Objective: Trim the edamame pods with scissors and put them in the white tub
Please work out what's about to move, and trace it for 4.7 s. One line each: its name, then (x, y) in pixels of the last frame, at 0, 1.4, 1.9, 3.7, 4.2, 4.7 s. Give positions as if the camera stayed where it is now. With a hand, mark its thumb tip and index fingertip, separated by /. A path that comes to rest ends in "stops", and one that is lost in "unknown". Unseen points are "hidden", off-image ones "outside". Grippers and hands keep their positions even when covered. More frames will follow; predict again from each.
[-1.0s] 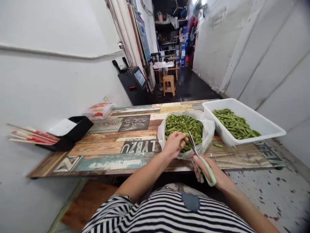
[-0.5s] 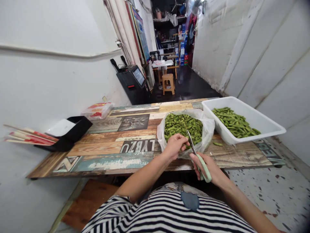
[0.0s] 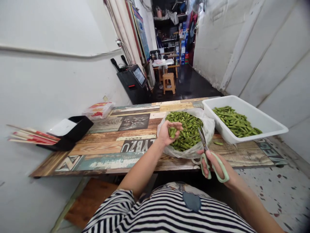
scissors with pale green handles: (207, 152) (200, 157) (203, 155) (214, 158) (207, 152) (206, 152)
plastic bag of edamame pods: (186, 131) (186, 131) (186, 131) (185, 133) (192, 135) (191, 134)
handful of green edamame pods: (173, 132) (186, 136) (184, 136) hidden hidden hidden
left hand: (175, 124)/(179, 126) (188, 137)/(188, 138) (189, 134)/(186, 135) (170, 125)/(166, 120) (180, 128)/(181, 118) (184, 126)/(180, 118)
right hand: (205, 150)/(199, 153) (194, 159)/(198, 165) (198, 152)/(199, 162) (209, 157)/(205, 158) (201, 151)/(205, 162) (201, 151)/(205, 160)

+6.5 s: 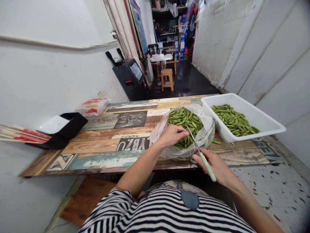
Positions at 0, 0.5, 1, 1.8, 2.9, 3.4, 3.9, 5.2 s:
handful of green edamame pods: (186, 135) (181, 136) (189, 138) (185, 123) (188, 131) (182, 131) (186, 135) (184, 141)
left hand: (189, 134)/(188, 138) (188, 133)/(184, 134) (194, 137)/(184, 137) (185, 120)/(185, 124) (187, 130)/(185, 136) (183, 128)/(179, 132) (188, 134)/(189, 138) (188, 140)/(185, 144)
right hand: (193, 157)/(195, 160) (195, 155)/(197, 162) (194, 154)/(199, 164) (197, 152)/(199, 164) (196, 147)/(196, 164) (192, 150)/(198, 161) (195, 156)/(193, 156) (195, 160)/(198, 167)

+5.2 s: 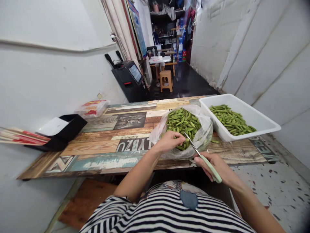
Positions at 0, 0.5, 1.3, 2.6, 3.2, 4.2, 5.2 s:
scissors with pale green handles: (200, 155) (207, 154) (201, 152) (198, 152) (199, 153) (198, 153) (200, 156)
handful of green edamame pods: (183, 140) (177, 124) (182, 134) (185, 133) (171, 128) (183, 136) (209, 98)
left hand: (187, 139)/(184, 144) (181, 122)/(178, 124) (185, 133)/(185, 136) (187, 132)/(180, 134) (174, 130)/(172, 131) (186, 133)/(183, 134) (215, 102)/(213, 99)
right hand: (194, 159)/(197, 165) (202, 154)/(199, 156) (193, 154)/(199, 164) (191, 150)/(195, 161) (193, 152)/(196, 161) (194, 151)/(196, 165) (196, 154)/(197, 165)

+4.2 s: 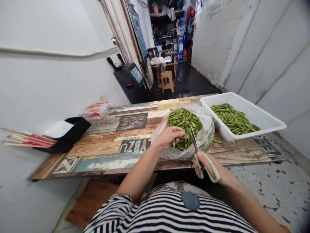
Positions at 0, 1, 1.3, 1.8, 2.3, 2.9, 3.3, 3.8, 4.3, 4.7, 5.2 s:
scissors with pale green handles: (199, 153) (202, 156) (212, 157) (201, 154) (198, 152) (198, 154) (200, 153) (197, 153) (199, 154) (201, 152) (198, 151)
handful of green edamame pods: (184, 137) (209, 97) hidden hidden hidden hidden hidden hidden hidden hidden hidden
handful of green edamame pods: hidden hidden hidden hidden (183, 134) (183, 136) (182, 132) (185, 137) (183, 124) (183, 128) (186, 136)
left hand: (187, 133)/(184, 134) (216, 101)/(214, 98) (205, 100)/(205, 100) (181, 126)/(180, 125) (187, 135)/(184, 139) (188, 135)/(183, 141) (187, 131)/(183, 131) (189, 136)/(184, 135) (185, 123)/(183, 122) (185, 129)/(185, 129) (191, 136)/(186, 138)
right hand: (195, 152)/(197, 166) (197, 154)/(199, 165) (208, 155)/(201, 157) (196, 153)/(193, 158) (191, 153)/(191, 159) (191, 155)/(197, 162) (196, 153)/(194, 161) (190, 154)/(195, 163) (192, 153)/(196, 162) (196, 151)/(199, 164) (190, 153)/(197, 162)

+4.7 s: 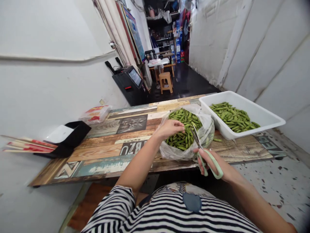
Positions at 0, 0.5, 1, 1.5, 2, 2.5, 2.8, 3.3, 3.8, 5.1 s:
handful of green edamame pods: (183, 128) (187, 136) (181, 121) (182, 125) (185, 134) (184, 132) (188, 134) (175, 122) (183, 130) (187, 137)
left hand: (185, 129)/(185, 129) (192, 135)/(187, 137) (183, 123)/(184, 121) (186, 122)/(185, 124) (191, 132)/(186, 135) (188, 128)/(186, 130) (191, 132)/(187, 133) (176, 122)/(177, 122) (188, 130)/(184, 132) (190, 134)/(187, 136)
right hand: (197, 150)/(201, 163) (191, 153)/(198, 162) (200, 149)/(196, 155) (198, 150)/(200, 162) (191, 153)/(193, 158) (195, 150)/(196, 161) (194, 147)/(191, 154) (197, 150)/(194, 154) (195, 151)/(193, 158) (195, 148)/(190, 154)

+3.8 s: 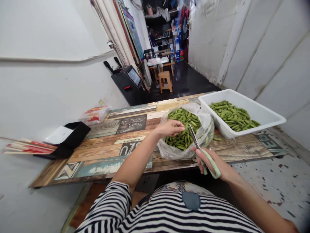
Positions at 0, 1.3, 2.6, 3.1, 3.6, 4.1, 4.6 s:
handful of green edamame pods: (183, 129) (186, 136) (181, 141) (183, 139) (182, 134) (181, 131) (179, 133)
left hand: (188, 129)/(184, 131) (189, 133)/(186, 135) (185, 139)/(183, 146) (188, 140)/(184, 145) (188, 136)/(183, 137) (186, 128)/(178, 130) (181, 127)/(176, 130)
right hand: (195, 150)/(193, 157) (194, 147)/(190, 153) (190, 153)/(189, 156) (190, 155)/(190, 159) (193, 154)/(192, 157) (193, 153)/(193, 160) (191, 152)/(195, 160)

